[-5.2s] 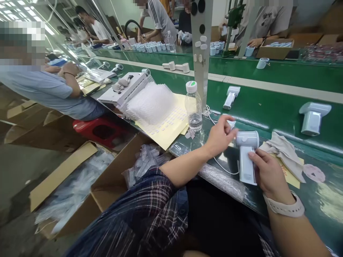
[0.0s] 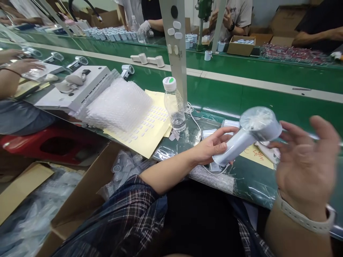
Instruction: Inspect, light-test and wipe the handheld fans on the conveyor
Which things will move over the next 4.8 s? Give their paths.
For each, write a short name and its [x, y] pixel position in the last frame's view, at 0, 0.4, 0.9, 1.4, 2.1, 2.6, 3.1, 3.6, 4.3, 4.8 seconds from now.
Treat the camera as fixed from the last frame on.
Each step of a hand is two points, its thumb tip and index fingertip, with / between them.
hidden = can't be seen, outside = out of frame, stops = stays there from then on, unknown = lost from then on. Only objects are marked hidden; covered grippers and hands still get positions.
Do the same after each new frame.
light blue handheld fan: [248, 134] [266, 148] [291, 154] [286, 153] [271, 162] [259, 154] [254, 145] [257, 146] [255, 150] [259, 151]
left hand: [233, 149]/[241, 132] [237, 152]/[253, 145] [245, 177]/[261, 154] [243, 176]/[256, 152] [249, 179]/[255, 160] [250, 173]/[252, 154] [153, 125]/[158, 126] [168, 119]/[166, 121] [119, 104]/[117, 108] [97, 112]/[94, 112]
right hand: [290, 143]/[296, 117] [310, 144]/[279, 121] [323, 147]/[302, 118] [304, 147]/[280, 131] [290, 164]/[276, 140] [241, 168]/[236, 143] [238, 153]/[238, 147] [237, 155]/[237, 151] [236, 158]/[237, 154] [237, 159]/[240, 154]

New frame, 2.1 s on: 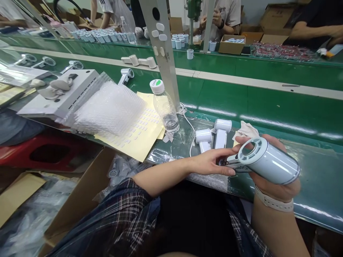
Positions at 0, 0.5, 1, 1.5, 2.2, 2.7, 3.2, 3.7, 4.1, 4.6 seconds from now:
light blue handheld fan: [260, 160] [250, 152] [246, 143] [248, 144] [247, 148] [250, 149] [247, 146] [240, 142] [245, 145] [226, 154]
bubble wrap bag: hidden hidden hidden hidden hidden [112, 112] [155, 120] [181, 125] [185, 131] [183, 131]
left hand: [240, 177]/[247, 158] [242, 171]/[244, 152] [147, 128]/[152, 128] [159, 122]/[157, 124] [108, 109]/[106, 113] [86, 117]/[83, 117] [181, 133]/[183, 128] [203, 147]/[210, 138] [218, 147]/[222, 144] [216, 137]/[225, 122]
right hand: [276, 162]/[263, 138] [232, 167]/[228, 142] [231, 152]/[232, 146] [229, 154]/[229, 150] [229, 157]/[231, 153] [229, 158]/[233, 153] [234, 153]/[232, 150] [230, 150]/[241, 141] [236, 158]/[236, 144] [226, 165]/[228, 151]

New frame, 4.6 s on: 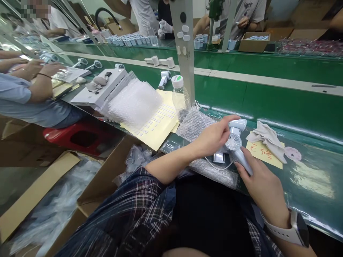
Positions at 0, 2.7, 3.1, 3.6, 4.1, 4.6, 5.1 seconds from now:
yellow sticker sheets: [159, 124] [164, 115] [170, 115] [168, 118] [169, 117] [170, 119] [161, 120]
stack of bubble wrap bags: [136, 104] [138, 105] [144, 106] [143, 106] [142, 105] [142, 106] [137, 101]
left hand: [229, 133]/[239, 119] [157, 142]/[160, 129] [164, 136]/[171, 124] [166, 150]/[170, 133] [164, 146]/[169, 136] [170, 149]/[171, 134] [121, 112]/[109, 118]

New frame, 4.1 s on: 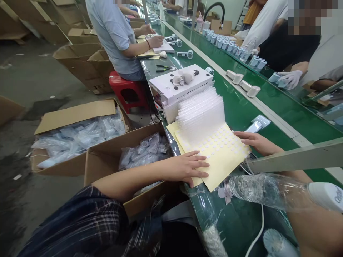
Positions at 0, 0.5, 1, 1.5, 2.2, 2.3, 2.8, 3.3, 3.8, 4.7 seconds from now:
light blue handheld fan: [277, 245] [277, 245] [277, 245] [277, 245] outside outside outside outside outside outside
white charging cable: [262, 228] [262, 228] [262, 228] [262, 228] [262, 228] [262, 228] outside outside outside outside
yellow sticker sheets: [219, 154] [218, 157] [218, 164] stops
left hand: [195, 186]/[206, 177] [199, 199]/[209, 177] [186, 125]/[167, 115] [239, 150]/[209, 111] outside outside outside outside outside outside
right hand: [237, 140]/[230, 133] [240, 139]/[232, 135] outside outside outside outside outside outside outside outside

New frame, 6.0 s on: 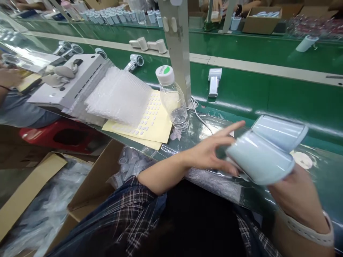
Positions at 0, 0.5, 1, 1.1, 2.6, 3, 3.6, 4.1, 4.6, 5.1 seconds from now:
light blue handheld fan: [258, 158] [237, 129] [235, 130] [237, 131] [236, 131] [231, 146] stops
light blue handheld fan: [279, 134] [280, 141] [277, 141] [278, 141] [276, 143] [271, 140] [264, 146] [255, 152] [240, 152] [230, 153]
left hand: [245, 168]/[244, 148] [244, 156]/[232, 132] [240, 157]/[232, 135] [242, 160]/[234, 136] [228, 146]/[231, 129] [229, 171]/[239, 154] [151, 127]/[155, 123] [152, 125]/[155, 126] [234, 171]/[223, 166] [117, 115]/[107, 107]
right hand: [247, 163]/[251, 150] [265, 150]/[262, 143] [262, 157]/[260, 145] [262, 156]/[260, 144] [283, 153]/[263, 140] [281, 148]/[261, 141] [259, 157]/[250, 150] [251, 171]/[241, 155] [222, 184]/[232, 148] [224, 170]/[221, 160]

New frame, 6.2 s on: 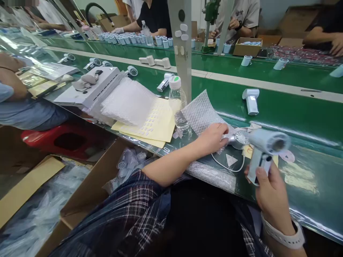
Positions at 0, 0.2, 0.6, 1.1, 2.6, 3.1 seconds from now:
light blue handheld fan: [236, 137] [236, 137] [236, 137] hidden [225, 115] [223, 124]
light blue handheld fan: [251, 148] [255, 148] [229, 139] [232, 142] hidden hidden
light blue handheld fan: [251, 100] [251, 100] [251, 100] [251, 100] [231, 125] [223, 100]
bubble wrap bag: [203, 114] [201, 117] [199, 122] [224, 105] hidden hidden
left hand: [226, 138]/[228, 135] [223, 137]/[225, 138] [215, 123]/[214, 117] [223, 152]/[233, 145] [220, 111]/[229, 117] [220, 129]/[230, 122]

